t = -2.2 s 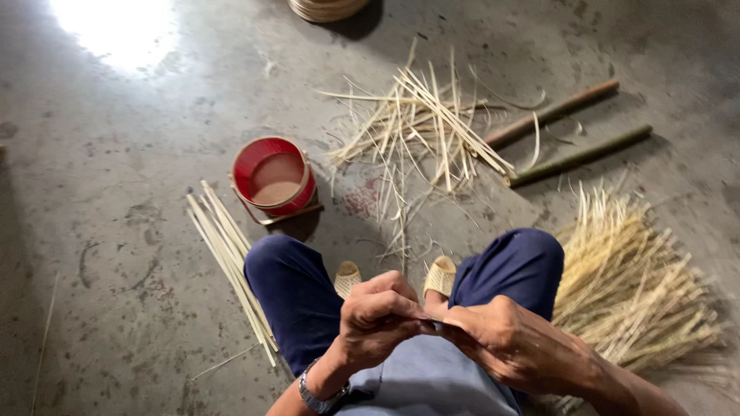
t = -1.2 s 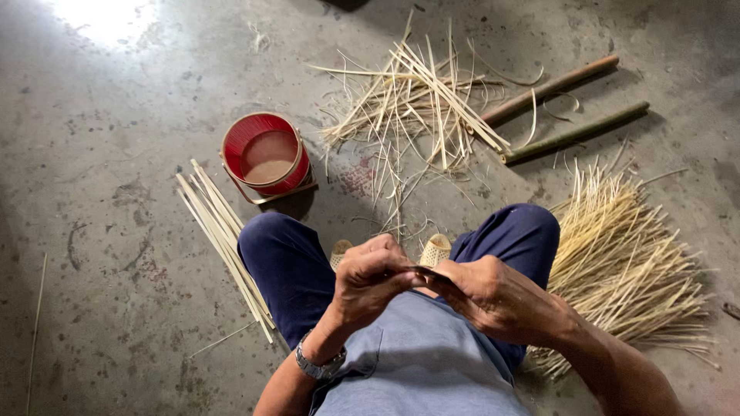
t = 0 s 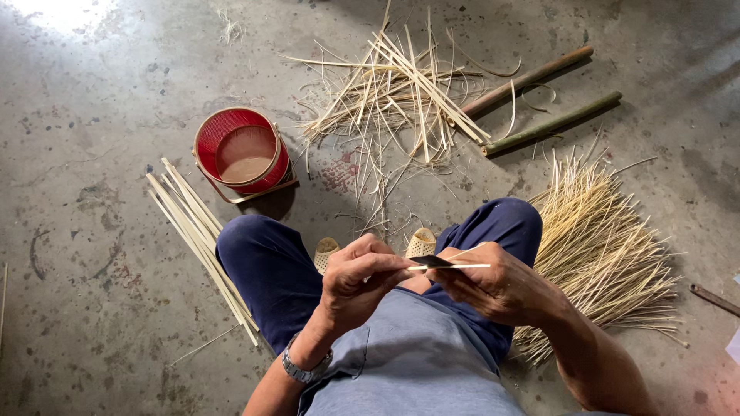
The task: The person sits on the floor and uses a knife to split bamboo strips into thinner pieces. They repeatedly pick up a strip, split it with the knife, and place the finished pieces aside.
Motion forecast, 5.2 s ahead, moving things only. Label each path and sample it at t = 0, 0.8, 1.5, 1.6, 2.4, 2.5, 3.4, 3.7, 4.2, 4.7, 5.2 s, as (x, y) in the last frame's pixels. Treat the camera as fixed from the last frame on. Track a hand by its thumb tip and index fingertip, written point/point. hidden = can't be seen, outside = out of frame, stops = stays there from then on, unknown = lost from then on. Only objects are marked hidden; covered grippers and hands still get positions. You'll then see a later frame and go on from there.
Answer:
dark-bladed knife with wooden handle: (439, 263) (499, 236) (490, 231) (492, 231) (468, 219) (452, 249) (465, 252) (470, 239) (487, 238) (451, 283) (451, 294)
thin pale bamboo strip: (414, 268) (425, 243) (428, 219) (428, 220) (323, 149) (271, 116) (371, 168) (366, 197) (374, 220) (380, 244) (384, 246)
left hand: (410, 277)/(408, 261) (428, 254)/(419, 245) (417, 229)/(421, 229) (417, 229)/(422, 228) (342, 176)/(353, 162) (302, 153)/(312, 137) (401, 228)/(384, 181) (414, 237)/(424, 221) (440, 249)/(446, 233) (434, 283)/(432, 265) (432, 295)/(431, 276)
right hand: (437, 286)/(425, 274) (467, 233)/(464, 228) (451, 221)/(448, 216) (452, 220)/(450, 216) (436, 205)/(426, 197) (412, 233)/(409, 222) (436, 253)/(426, 250) (446, 256)/(441, 259) (484, 237)/(457, 247) (464, 298)/(449, 275) (457, 308)/(439, 287)

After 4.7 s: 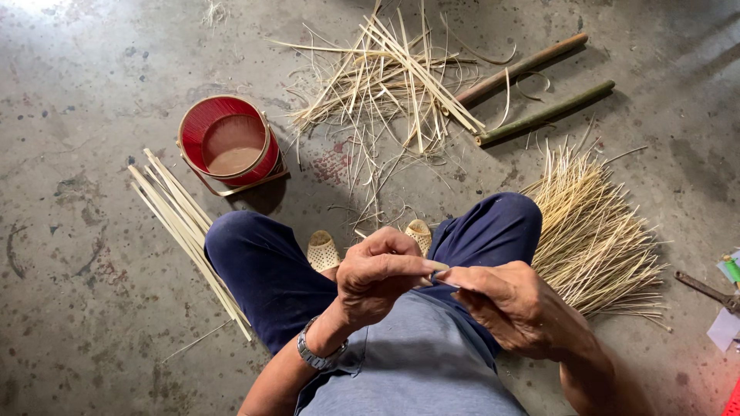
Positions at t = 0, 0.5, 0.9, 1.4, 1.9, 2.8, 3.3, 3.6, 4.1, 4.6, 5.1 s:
dark-bladed knife with wooden handle: (449, 285) (449, 297) (449, 298) (445, 321) (444, 340) (457, 288) (456, 288) (445, 294) (457, 285) (461, 283) (439, 283)
thin pale bamboo strip: (376, 245) (380, 247) (380, 247) (373, 251) (368, 263) (419, 276) (418, 279) (421, 285) (410, 275) (423, 277) (434, 281)
left hand: (431, 286)/(430, 268) (430, 298)/(429, 279) (428, 297)/(429, 280) (425, 314)/(424, 296) (424, 327)/(424, 313) (420, 285)/(414, 258) (420, 286)/(413, 266) (426, 293)/(418, 275) (405, 280)/(403, 262) (408, 286)/(405, 253) (422, 285)/(420, 264)
right hand: (462, 300)/(447, 277) (455, 311)/(436, 289) (454, 312)/(435, 289) (452, 326)/(436, 295) (456, 340)/(439, 307) (451, 300)/(446, 285) (446, 298)/(441, 283) (440, 304)/(435, 288) (447, 293)/(441, 285) (453, 296)/(449, 288) (436, 295)/(439, 291)

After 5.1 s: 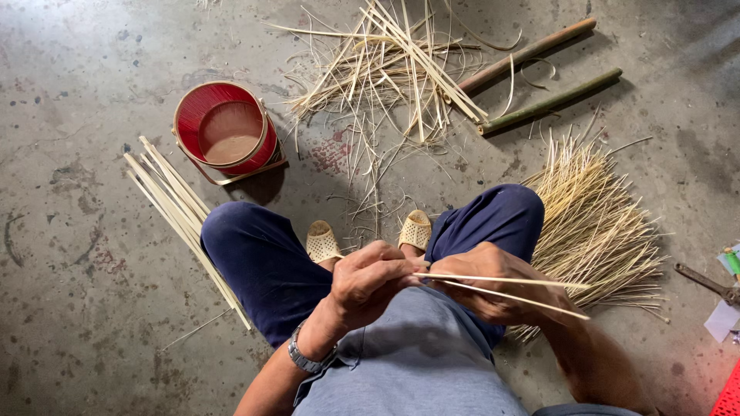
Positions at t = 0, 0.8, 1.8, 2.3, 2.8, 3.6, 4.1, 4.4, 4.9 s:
dark-bladed knife with wooden handle: (439, 277) (441, 272) (441, 270) (456, 272) (459, 269) (455, 265) (440, 268) (450, 265) (431, 264)
thin pale bamboo strip: (434, 276) (485, 274) (508, 266) (532, 267) (543, 267) (548, 266) (548, 267) (555, 262) (566, 248)
left hand: (421, 280)/(420, 260) (424, 276)/(423, 259) (423, 274)/(422, 257) (401, 275)/(397, 261) (401, 276)/(395, 252) (401, 279)/(396, 255) (414, 279)/(414, 257) (400, 274)/(399, 259) (412, 276)/(411, 263)
right hand: (435, 290)/(439, 285) (445, 287)/(443, 280) (447, 285)/(430, 273) (460, 283)/(449, 286) (452, 282)/(452, 278) (456, 282)/(442, 270) (442, 282)/(435, 276) (450, 279)/(437, 272) (435, 283)/(419, 273)

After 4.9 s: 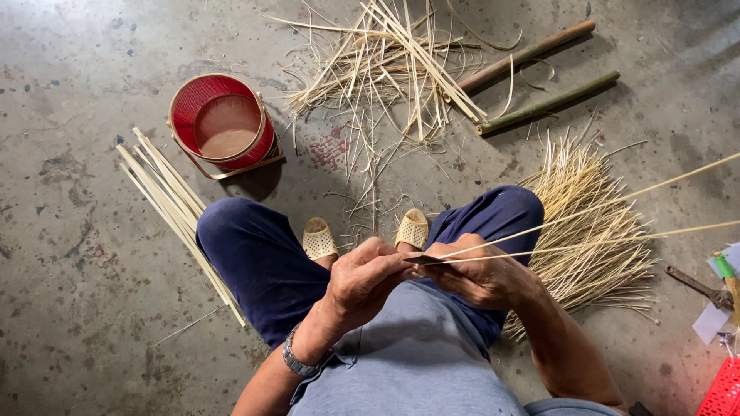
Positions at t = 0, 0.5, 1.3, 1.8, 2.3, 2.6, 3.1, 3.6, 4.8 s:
dark-bladed knife with wooden handle: (430, 260) (479, 241) (481, 235) (497, 230) (500, 231) (544, 215) (511, 203) (559, 216) (451, 244)
thin pale bamboo strip: (567, 247) (570, 197) (572, 190) (566, 195) (570, 196) (580, 174) (554, 115) (606, 131) hidden
thin pale bamboo strip: hidden hidden (398, 156) (372, 137) (348, 124) (329, 111) (527, 112) (588, 125) hidden
left hand: (411, 272)/(411, 258) (411, 260)/(413, 249) (388, 221)/(394, 229) (373, 215)/(387, 210) (351, 210)/(365, 191) (334, 202)/(344, 186) (433, 234)/(445, 224) (430, 227)/(439, 212) (328, 188)/(330, 183)
right hand: (433, 280)/(417, 269) (451, 240)/(443, 232) (455, 219)/(445, 224) (472, 210)/(465, 214) (478, 211)/(469, 216) (521, 186)/(515, 197) (497, 161)/(490, 167) (547, 176)/(545, 183) (441, 207)/(429, 205)

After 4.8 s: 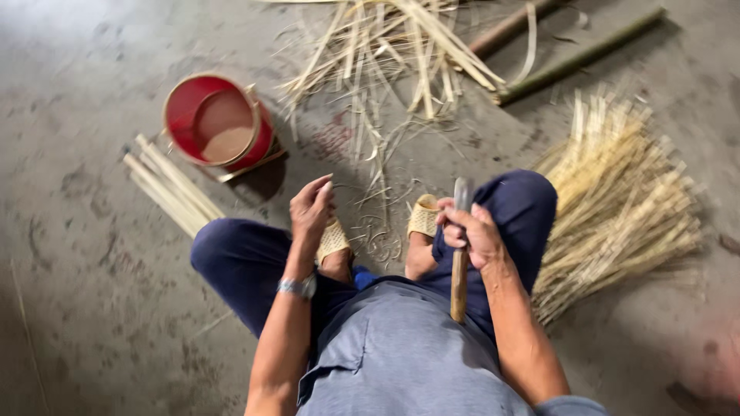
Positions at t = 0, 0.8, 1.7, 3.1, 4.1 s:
dark-bladed knife with wooden handle: (460, 243) (419, 209) (420, 207) (469, 319) (415, 385)
thin pale bamboo strip: hidden (360, 170) (366, 160) (304, 314) (326, 314)
left hand: (328, 184)/(331, 177) (368, 200)/(359, 203) (373, 198)/(372, 196) (385, 331)/(382, 321) (397, 393)/(397, 374)
right hand: (448, 203)/(436, 200) (402, 178)/(388, 179) (404, 187)/(390, 185) (456, 311)/(440, 295) (424, 395)/(403, 385)

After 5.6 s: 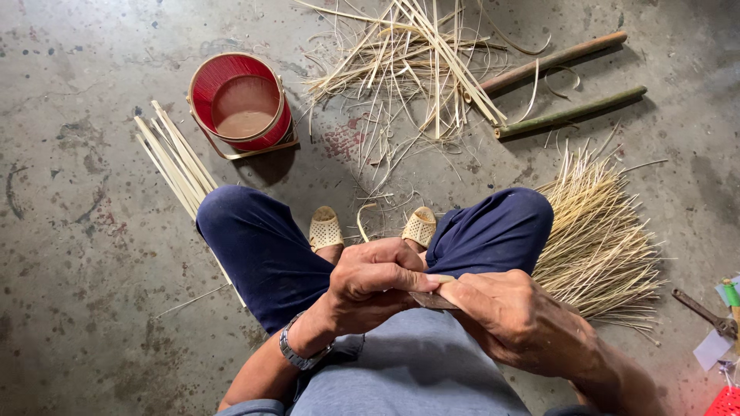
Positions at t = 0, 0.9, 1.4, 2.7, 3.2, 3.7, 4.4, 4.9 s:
dark-bladed knife with wooden handle: (439, 300) (464, 273) (465, 264) (431, 253) (451, 245) (453, 241) (438, 240) (414, 248)
thin pale bamboo strip: (370, 240) (413, 267) (440, 262) (542, 248) (560, 243) (557, 234) (563, 218) (572, 228)
left hand: (435, 303)/(436, 282) (406, 279)/(408, 253) (404, 276)/(410, 248) (419, 268)/(421, 247) (399, 263)/(399, 247) (389, 267)/(393, 246) (396, 264)/(399, 242) (409, 260)/(410, 250)
right hand: (457, 309)/(444, 295) (459, 286)/(453, 275) (460, 278)/(449, 266) (441, 275)/(426, 262) (449, 264)/(440, 255) (452, 258)/(443, 250) (442, 260)/(429, 252) (423, 271)/(410, 259)

